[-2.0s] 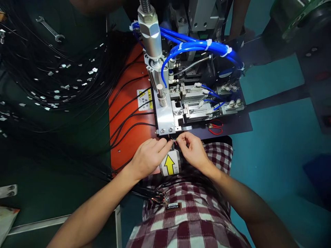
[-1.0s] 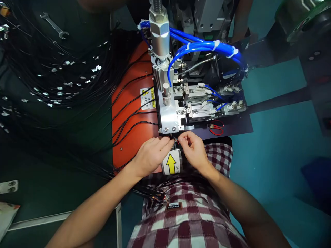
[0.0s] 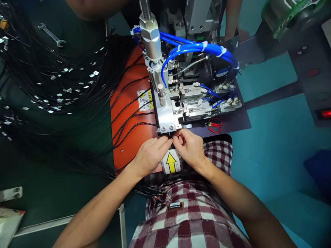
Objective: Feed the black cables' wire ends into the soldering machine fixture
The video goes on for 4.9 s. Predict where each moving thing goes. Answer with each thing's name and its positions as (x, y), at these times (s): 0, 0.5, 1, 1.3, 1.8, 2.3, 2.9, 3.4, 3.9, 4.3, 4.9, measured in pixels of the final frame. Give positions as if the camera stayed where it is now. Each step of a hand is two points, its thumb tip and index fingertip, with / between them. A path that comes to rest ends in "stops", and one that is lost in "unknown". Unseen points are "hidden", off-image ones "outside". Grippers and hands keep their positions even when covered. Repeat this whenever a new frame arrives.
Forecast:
black cable with stripped wire ends: (146, 152) (147, 153) (146, 152) (146, 151) (146, 151) (145, 155) (142, 153) (137, 139) (134, 132) stops
black cable with stripped wire ends: hidden hidden hidden hidden hidden hidden hidden hidden (132, 192) (144, 174) (143, 184)
left hand: (168, 147)/(172, 140) (167, 148)/(172, 141) (166, 148)/(172, 141) (163, 149)/(171, 140) (163, 148)/(171, 140) (169, 149)/(173, 141) (155, 157)/(156, 143) (148, 155)/(154, 142) (137, 175)/(146, 173) (130, 177)/(137, 170) (166, 183)/(170, 176)
right hand: (176, 137)/(176, 140) (179, 139)/(179, 144) (178, 140)/(179, 143) (180, 136)/(179, 138) (177, 136)/(178, 140) (177, 135)/(178, 141) (175, 136)/(179, 142) (197, 138)/(193, 140) (207, 151)/(205, 152) (184, 177)/(181, 162) (173, 173)/(170, 171)

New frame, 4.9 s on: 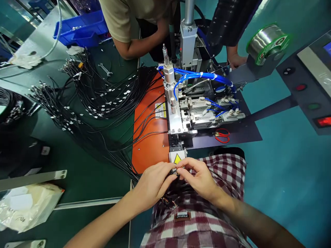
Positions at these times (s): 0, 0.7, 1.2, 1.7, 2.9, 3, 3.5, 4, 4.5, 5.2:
black cable with stripped wire ends: (154, 175) (157, 170) (157, 166) (155, 165) (155, 168) (155, 168) (154, 168) (155, 166) (155, 160) (156, 158)
left hand: (173, 177)/(176, 172) (179, 164)/(181, 166) (184, 159)/(180, 162) (182, 156)/(182, 157) (185, 162)/(184, 161) (186, 163)/(184, 162) (180, 157)/(178, 158) (180, 154)/(178, 157) (177, 150)/(180, 148) (173, 149)/(180, 143)
right hand: (179, 169)/(177, 168) (187, 161)/(186, 160) (184, 161)/(185, 161) (181, 158)/(184, 162) (183, 155)/(185, 161) (183, 155)/(185, 161) (183, 156)/(183, 159) (183, 155)/(186, 161) (186, 145)/(188, 150) (185, 141)/(185, 146)

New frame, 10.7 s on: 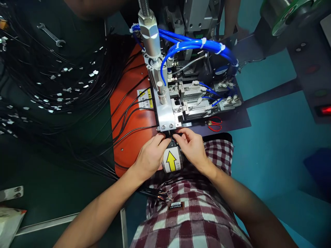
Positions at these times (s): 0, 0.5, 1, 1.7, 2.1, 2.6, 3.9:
right hand: (175, 135)/(176, 136) (176, 135)/(177, 138) (177, 135)/(181, 142) (180, 139)/(178, 141) (180, 138)/(179, 141) (179, 134)/(179, 138) (177, 132)/(179, 139)

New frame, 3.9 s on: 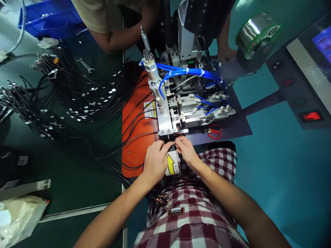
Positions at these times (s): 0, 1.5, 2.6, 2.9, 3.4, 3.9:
black cable with stripped wire ends: (147, 158) (139, 129) stops
black cable with stripped wire ends: hidden (135, 193) (146, 175) (147, 168) stops
left hand: (165, 151)/(170, 143) (145, 190)/(147, 193) (171, 169)/(175, 165) (174, 159)/(173, 160) (174, 160)/(173, 162) (177, 158)/(176, 155)
right hand: (175, 137)/(178, 144) (203, 160)/(204, 163) (175, 164)/(171, 161) (185, 154)/(184, 153) (182, 155)/(183, 156) (176, 157)/(178, 157)

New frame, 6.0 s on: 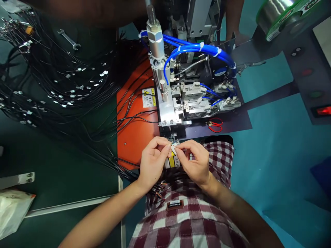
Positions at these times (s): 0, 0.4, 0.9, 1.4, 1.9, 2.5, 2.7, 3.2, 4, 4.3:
left hand: (172, 145)/(170, 148) (170, 155)/(178, 149) (170, 143)/(168, 144) (171, 146)/(172, 148) (171, 145)/(171, 147) (175, 150)/(174, 149) (176, 152)/(174, 151) (175, 155)/(176, 156) (177, 151)/(172, 149) (175, 150)/(173, 148)
right hand: (177, 149)/(176, 152) (179, 150)/(179, 153) (171, 147)/(172, 151) (172, 148)/(175, 151) (177, 147)/(177, 148) (177, 150)/(177, 151) (179, 151)/(180, 154) (181, 153)/(181, 158) (177, 153)/(176, 155) (178, 153)/(176, 153)

